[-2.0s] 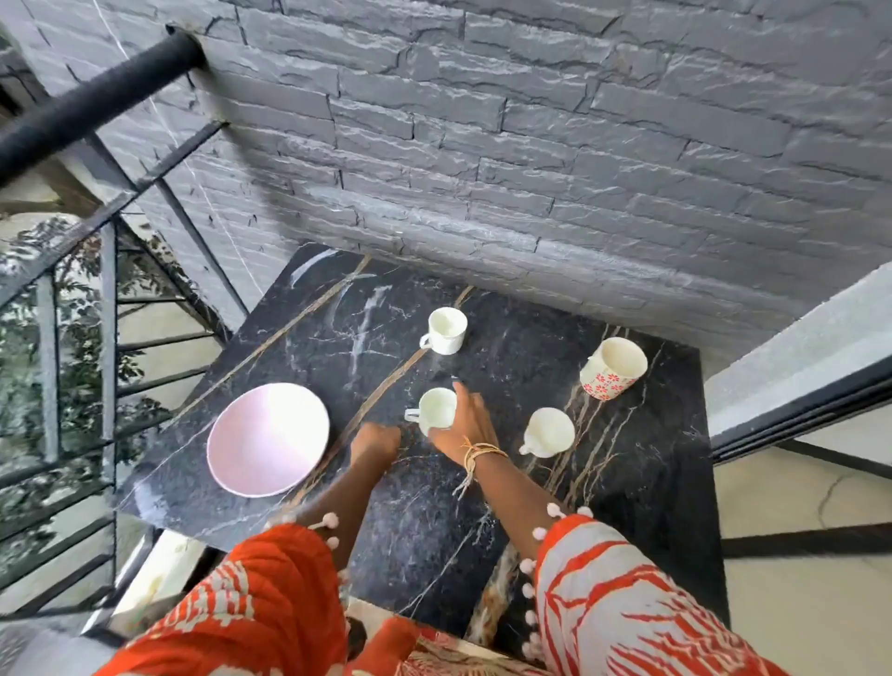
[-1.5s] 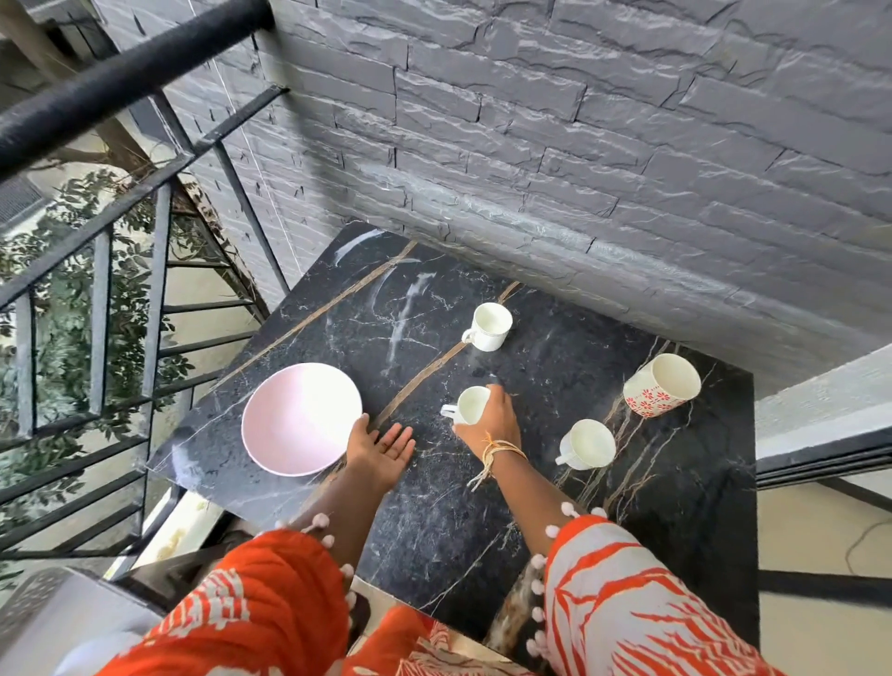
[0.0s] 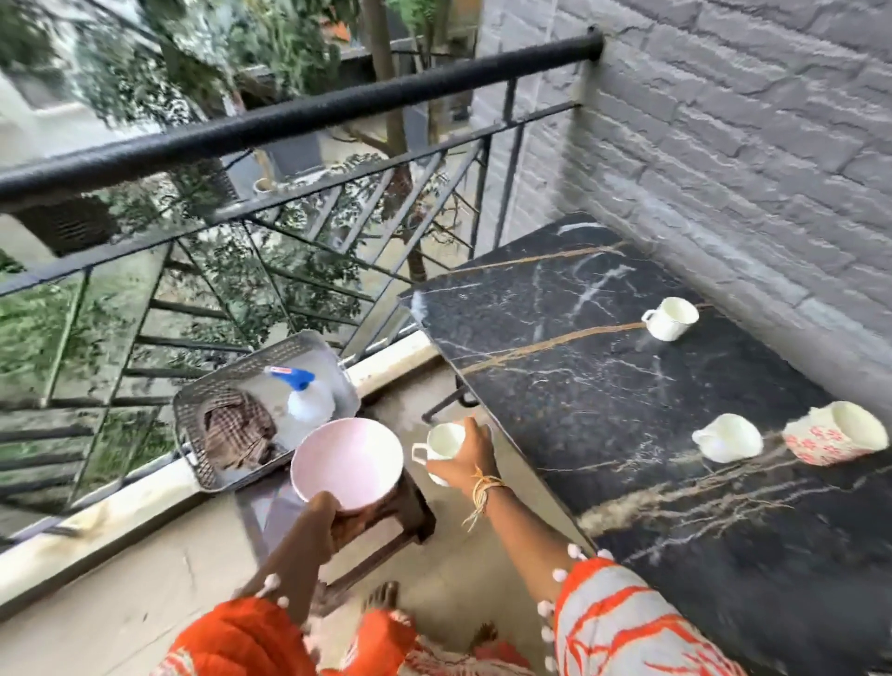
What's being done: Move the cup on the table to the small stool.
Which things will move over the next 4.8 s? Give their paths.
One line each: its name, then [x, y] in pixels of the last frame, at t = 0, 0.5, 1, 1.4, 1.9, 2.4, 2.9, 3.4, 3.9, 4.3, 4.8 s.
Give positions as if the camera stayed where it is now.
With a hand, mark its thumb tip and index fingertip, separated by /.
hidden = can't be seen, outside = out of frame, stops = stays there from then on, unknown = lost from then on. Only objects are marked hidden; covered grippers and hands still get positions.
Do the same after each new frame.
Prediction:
pink bowl: [347, 464] [312, 493] [341, 471] [349, 468] stops
small white cup: [445, 446] [366, 453] [349, 456] stops
small white cup: [672, 319] [672, 319] [672, 319] [672, 319] [672, 319] [672, 319] [672, 319] [664, 319] [659, 328] [659, 343] [533, 406]
small white cup: [729, 438] [729, 438] [729, 438] [729, 438] [729, 438] [729, 438] [729, 438] [728, 434] [731, 415] [720, 401] [608, 434]
left hand: [333, 515]/[338, 505] [298, 532]/[304, 530] [328, 508]/[334, 507] [324, 502]/[333, 501] [332, 500]/[329, 509] [493, 439]/[487, 441] [632, 418]/[632, 424] [664, 324]/[648, 317] [663, 317]/[645, 328] [666, 327]/[653, 341] [528, 400]/[520, 414]
right hand: [419, 460]/[453, 429] [341, 473]/[371, 442] [334, 477]/[354, 438] [343, 478]/[355, 440] [374, 489]/[383, 431] [530, 476]/[544, 438] [691, 476]/[723, 454] [703, 440]/[739, 422] [701, 412]/[741, 412] [685, 401]/[727, 400] [581, 450]/[614, 425]

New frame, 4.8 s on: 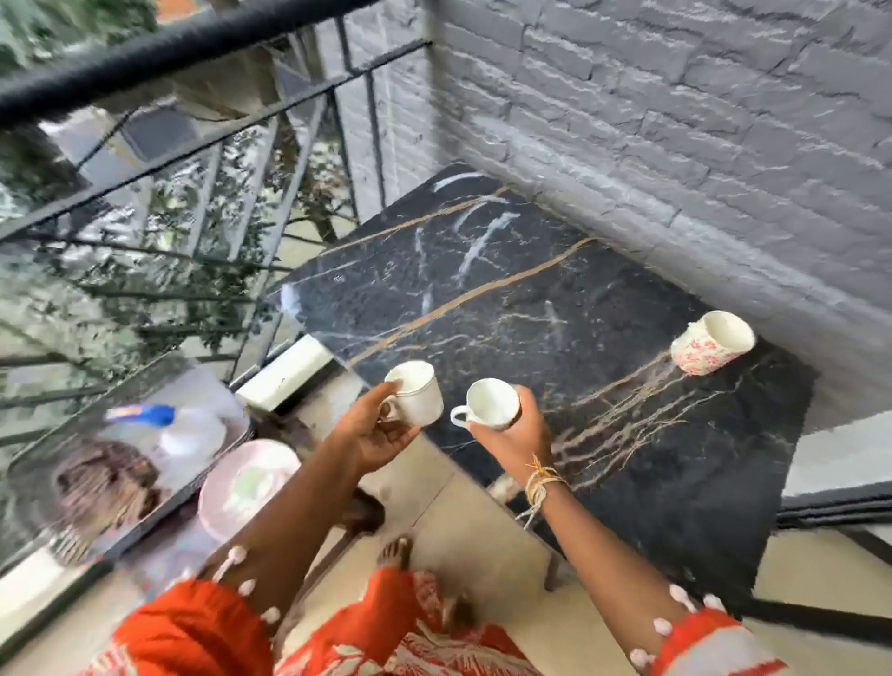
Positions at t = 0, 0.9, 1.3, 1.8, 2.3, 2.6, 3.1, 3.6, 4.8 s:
small white cup: [414, 392] [88, 613] [129, 585] [147, 569] [166, 540] stops
small white cup: [491, 404] [148, 606] [160, 603] [167, 597] stops
left hand: [405, 389]/[400, 406] [80, 606]/[80, 623] [119, 581]/[117, 594] [133, 564]/[129, 572] [159, 549]/[149, 563] [152, 575]/[147, 588] [299, 563]/[295, 523] [540, 443]/[538, 407] [589, 402]/[623, 347]
right hand: [467, 428]/[495, 393] [142, 644]/[173, 587] [162, 627]/[183, 582] [178, 618]/[198, 566] [185, 619]/[211, 576] [191, 640]/[229, 586] [323, 562]/[333, 526] [572, 463]/[588, 436] [675, 338]/[721, 341]

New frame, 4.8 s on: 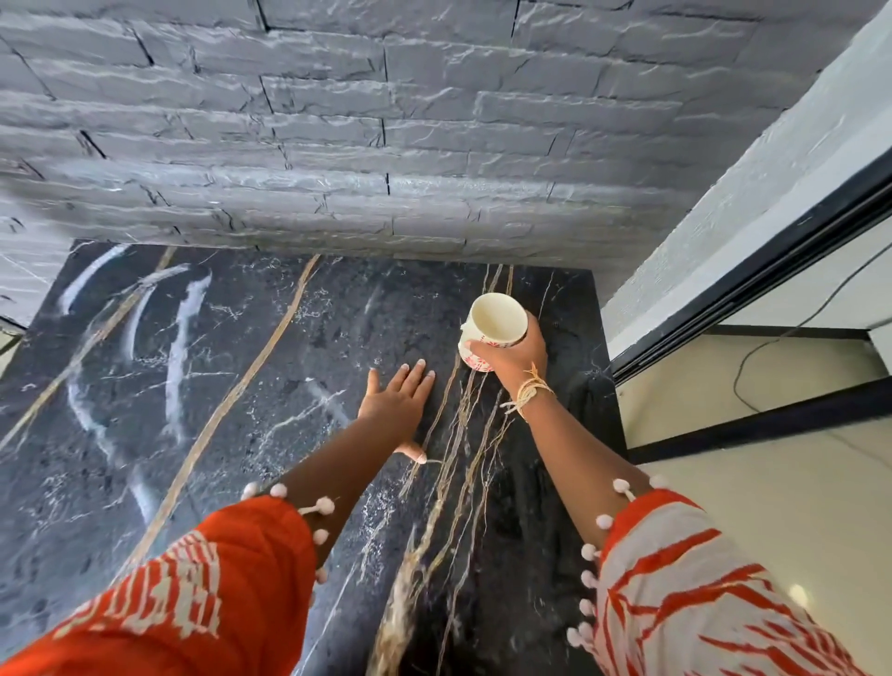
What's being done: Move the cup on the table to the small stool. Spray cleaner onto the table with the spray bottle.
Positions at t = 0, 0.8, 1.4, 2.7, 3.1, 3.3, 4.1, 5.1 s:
red floral mug: [492, 330] [349, 581] outside outside outside outside outside outside
left hand: [425, 462]/[427, 368] [302, 666]/[295, 624] outside outside outside outside outside outside
right hand: [466, 343]/[510, 311] [320, 650]/[352, 561] outside outside outside outside outside outside

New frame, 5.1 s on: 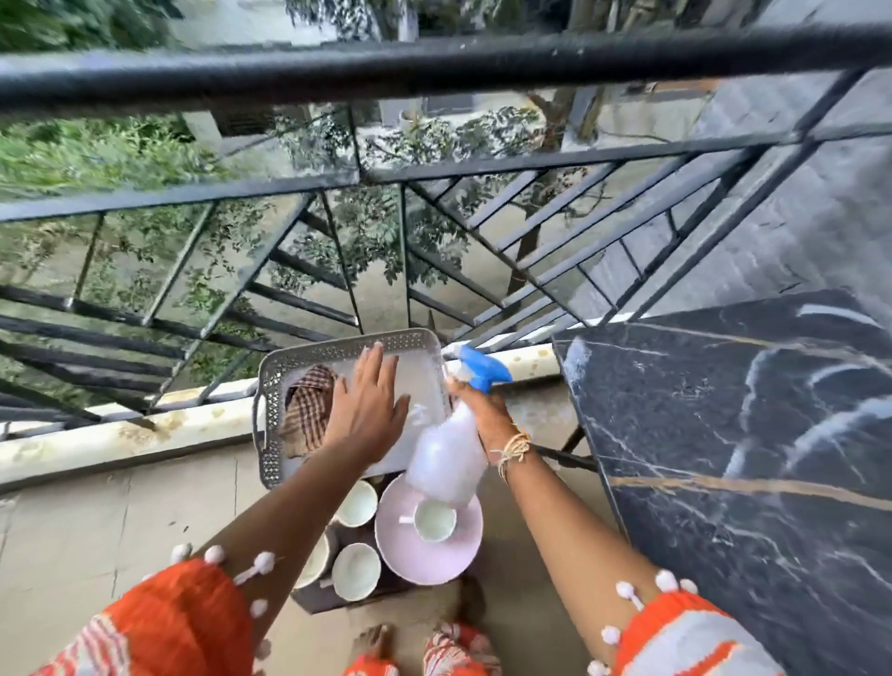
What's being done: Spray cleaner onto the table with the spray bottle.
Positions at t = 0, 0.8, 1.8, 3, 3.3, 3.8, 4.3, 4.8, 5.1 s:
spray bottle with blue nozzle: [452, 446] [753, 626] [854, 566] [882, 468] outside [880, 507] [802, 462] [804, 519] [792, 513]
left hand: [408, 392]/[393, 350] [682, 461]/[697, 408] [782, 450]/[740, 384] [827, 456]/[739, 363] [834, 457]/[735, 365] [787, 452]/[737, 364] [736, 462]/[727, 373] [734, 478]/[719, 387] [717, 488]/[694, 396]
right hand: [446, 383]/[452, 392] [811, 548]/[816, 549] outside outside outside outside [844, 366]/[837, 388] [885, 444]/[879, 465] [851, 422]/[847, 441]

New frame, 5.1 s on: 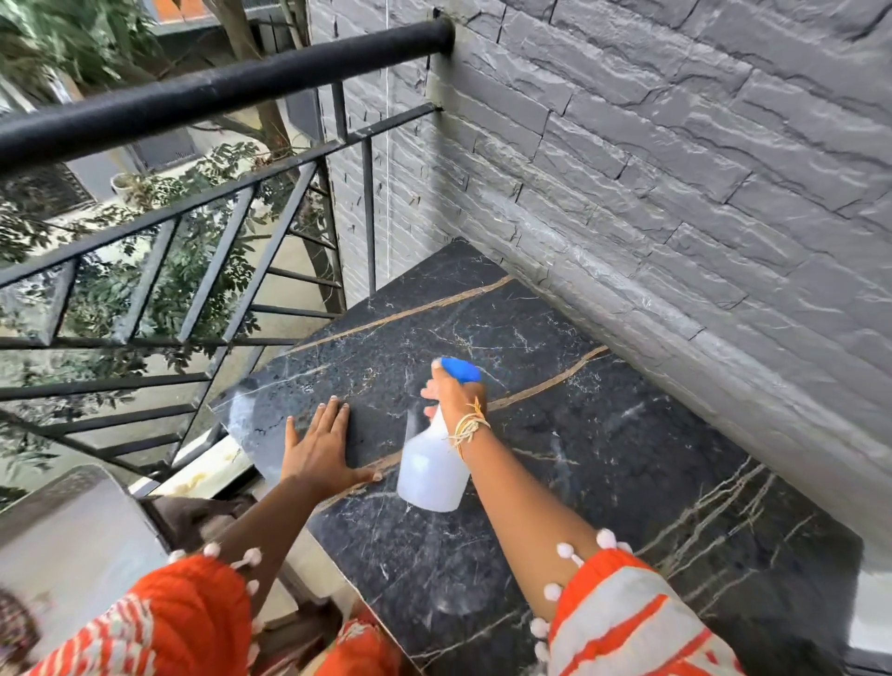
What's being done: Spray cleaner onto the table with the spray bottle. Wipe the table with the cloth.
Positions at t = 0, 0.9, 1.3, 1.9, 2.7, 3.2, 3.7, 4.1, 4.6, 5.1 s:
spray bottle with blue nozzle: [436, 453] [365, 503] [336, 503] [441, 501] [368, 556] [239, 564] [50, 578] [60, 592] [52, 596] [65, 605]
brown checkered cloth: [14, 627] [14, 627] [14, 627] [14, 627] [14, 627] [14, 627] [14, 627] [14, 627] outside outside
left hand: [382, 468]/[343, 398] [340, 534]/[295, 462] [319, 525]/[296, 465] [329, 535]/[296, 467] [302, 559]/[269, 500] [195, 569]/[193, 542] [13, 673]/[4, 645] outside [8, 650]/outside outside
right hand: [434, 364]/[431, 382] [304, 417]/[312, 442] [280, 412]/[286, 443] [440, 405]/[435, 436] [321, 460]/[324, 488] [185, 475]/[186, 484] outside/[23, 561] [19, 605]/[38, 584] [18, 605]/[30, 594] outside

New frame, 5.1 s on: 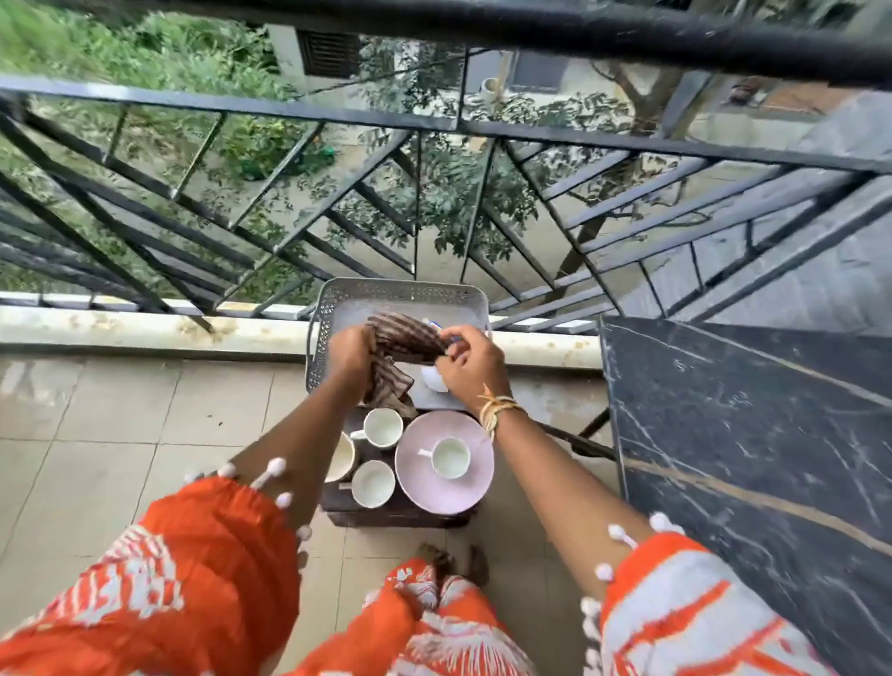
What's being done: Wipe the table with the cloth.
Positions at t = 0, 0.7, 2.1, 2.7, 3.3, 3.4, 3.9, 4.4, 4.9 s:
brown checkered cloth: [400, 351] [678, 463] [796, 412] [708, 373] outside outside outside [831, 353] outside
left hand: [377, 348]/[390, 349] [727, 447]/[718, 480] [804, 371]/[779, 356] [753, 321]/[726, 329] [816, 335]/[782, 337] [817, 335]/[785, 337] [809, 331]/[784, 334] [804, 333]/[776, 337] [811, 334]/[784, 335]
right hand: [439, 364]/[439, 338] [698, 451]/[702, 469] [887, 411]/[883, 428] [717, 383]/[712, 362] outside [878, 395]/outside outside [831, 363]/[839, 346] outside

